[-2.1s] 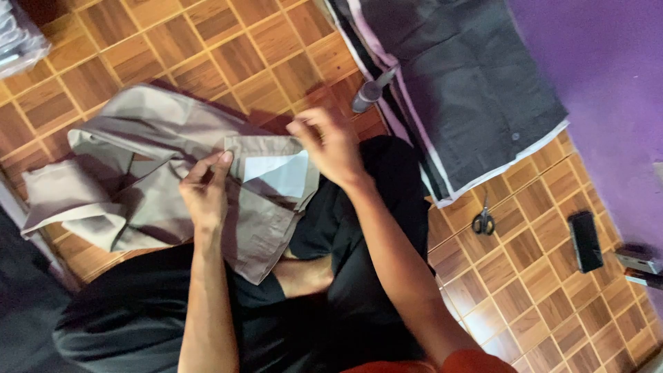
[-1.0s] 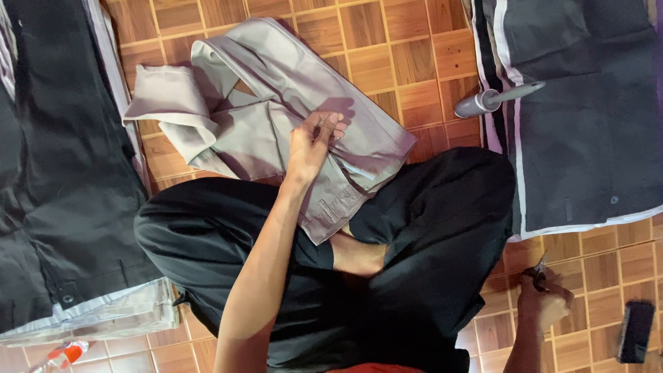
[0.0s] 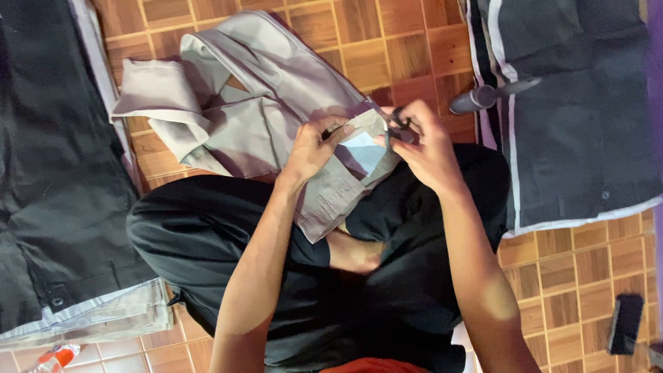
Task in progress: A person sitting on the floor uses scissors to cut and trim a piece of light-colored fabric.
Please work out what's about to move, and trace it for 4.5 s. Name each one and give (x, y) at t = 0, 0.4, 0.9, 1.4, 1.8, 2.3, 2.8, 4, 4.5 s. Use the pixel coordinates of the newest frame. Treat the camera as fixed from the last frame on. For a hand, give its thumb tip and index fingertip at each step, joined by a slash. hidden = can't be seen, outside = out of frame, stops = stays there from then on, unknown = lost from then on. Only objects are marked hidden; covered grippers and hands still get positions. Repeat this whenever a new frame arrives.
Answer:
black-handled scissors: (396, 125) (389, 100) (382, 101) (380, 99) (380, 96) (377, 99) (375, 99) (380, 161) (364, 153)
left hand: (348, 131)/(350, 125) (356, 130)/(355, 112) (357, 119)/(358, 113) (350, 120)/(351, 114) (350, 118)/(348, 111) (352, 117)/(353, 112) (352, 124)/(349, 116) stops
right hand: (383, 141)/(397, 124) (371, 119)/(395, 111) (364, 124)/(386, 113) (365, 121)/(387, 110) (362, 119)/(387, 109) (364, 122)/(386, 111) (364, 120)/(386, 109) (364, 152)/(377, 168) (360, 158)/(368, 175)

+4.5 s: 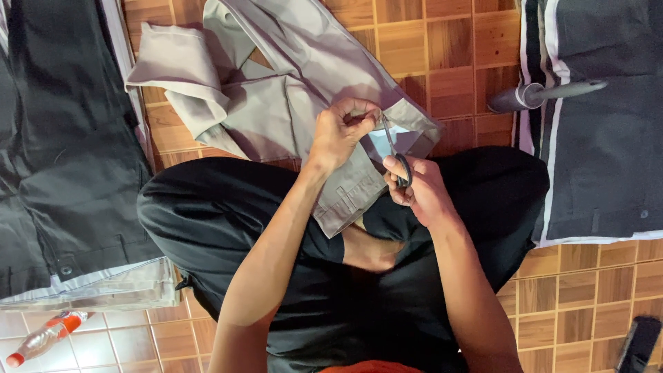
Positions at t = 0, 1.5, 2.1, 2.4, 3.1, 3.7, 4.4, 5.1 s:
black-handled scissors: (397, 159) (399, 154) (398, 154) (398, 155) (399, 154) (395, 158) (420, 127) (428, 129)
left hand: (380, 119)/(379, 109) (376, 120)/(378, 112) (376, 120)/(378, 115) (377, 119)/(378, 114) (379, 120)/(380, 114) (382, 123)/(383, 114) (385, 134)/(383, 122) (393, 133)/(398, 129)
right hand: (387, 159)/(393, 178) (391, 155)/(400, 174) (392, 156)/(399, 176) (393, 157)/(400, 176) (395, 155)/(399, 176) (399, 153)/(395, 179) (401, 135)/(425, 127) (401, 137)/(424, 128)

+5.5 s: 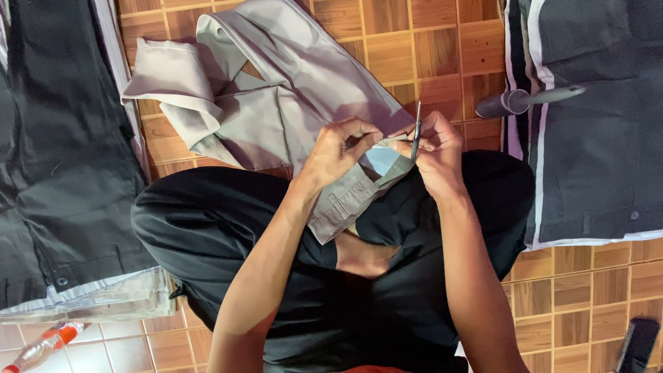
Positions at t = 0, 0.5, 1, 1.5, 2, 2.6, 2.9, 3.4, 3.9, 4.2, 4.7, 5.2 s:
light beige trousers: (286, 103) (284, 102) (283, 99) (291, 97) (291, 98) (289, 98) (286, 98) (286, 102) (288, 110) (298, 117) (312, 123) (296, 117)
black-handled scissors: (416, 135) (414, 139) (401, 165) (404, 180) (400, 181) (405, 170) (397, 151) (419, 128) (421, 124) (420, 121) (419, 128) (422, 130)
left hand: (376, 137)/(379, 134) (372, 141)/(376, 136) (365, 152)/(370, 147) (363, 161)/(367, 157) (365, 160)/(367, 157) (365, 155)/(367, 154) (364, 149)/(368, 145) (358, 135)/(360, 150) (372, 152)/(372, 149) (375, 165)/(374, 157) (288, 267)/(291, 293) outside
right hand: (391, 144)/(412, 136) (393, 147)/(412, 140) (392, 180)/(405, 169) (410, 200)/(426, 187) (409, 195)/(422, 187) (410, 187)/(422, 173) (397, 169)/(399, 148) (395, 140)/(416, 135) (395, 141)/(417, 136) (395, 143)/(416, 136) (402, 146)/(420, 140) (410, 150)/(430, 144)

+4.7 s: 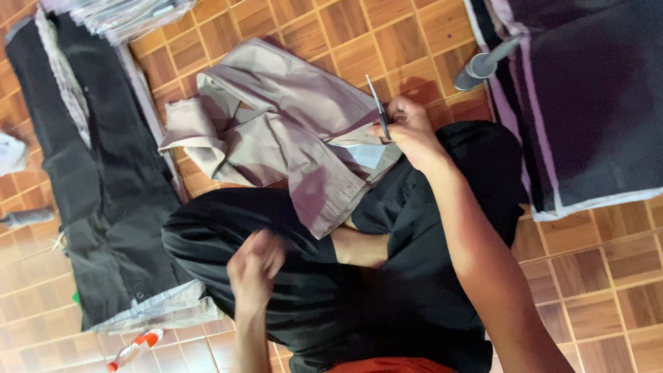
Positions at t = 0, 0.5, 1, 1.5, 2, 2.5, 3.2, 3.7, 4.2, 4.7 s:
light beige trousers: (284, 128) (274, 127) (270, 125) (274, 120) (273, 124) (273, 122) stops
left hand: (263, 237)/(266, 257) (270, 362)/(273, 359) outside unknown

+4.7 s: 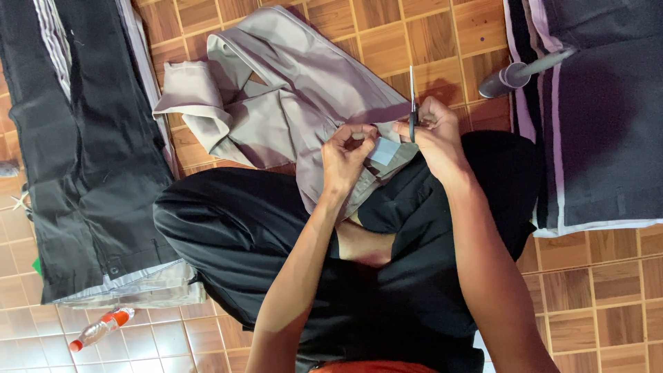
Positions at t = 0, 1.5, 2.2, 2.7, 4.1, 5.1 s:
black-handled scissors: (412, 108) (402, 156) (401, 150) (406, 152) (399, 132) (393, 133)
left hand: (375, 138)/(375, 131) (372, 127)/(371, 124) (372, 127)/(371, 123) (370, 125)/(369, 121) (250, 356)/(256, 348) (159, 289)/(148, 286)
right hand: (391, 124)/(412, 123) (385, 160)/(414, 173) (388, 154)/(413, 168) (391, 151)/(415, 166) (395, 154)/(412, 136) (390, 151)/(397, 129)

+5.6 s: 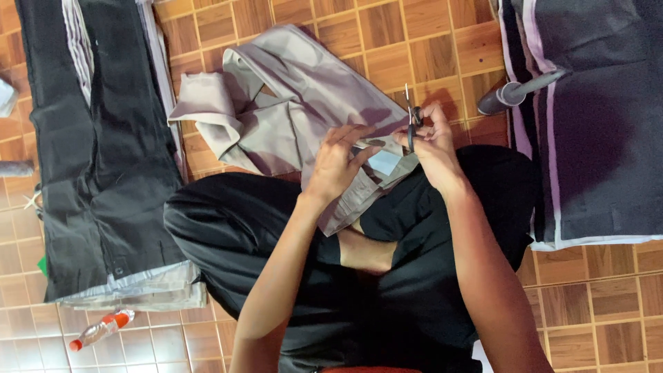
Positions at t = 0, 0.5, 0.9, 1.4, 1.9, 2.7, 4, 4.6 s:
left hand: (376, 149)/(373, 130) (371, 128)/(372, 128) (381, 136)/(378, 131) (376, 139)/(373, 132) (375, 137)/(375, 133) (371, 138)/(370, 134) (374, 137)/(373, 132) (377, 133)/(377, 129)

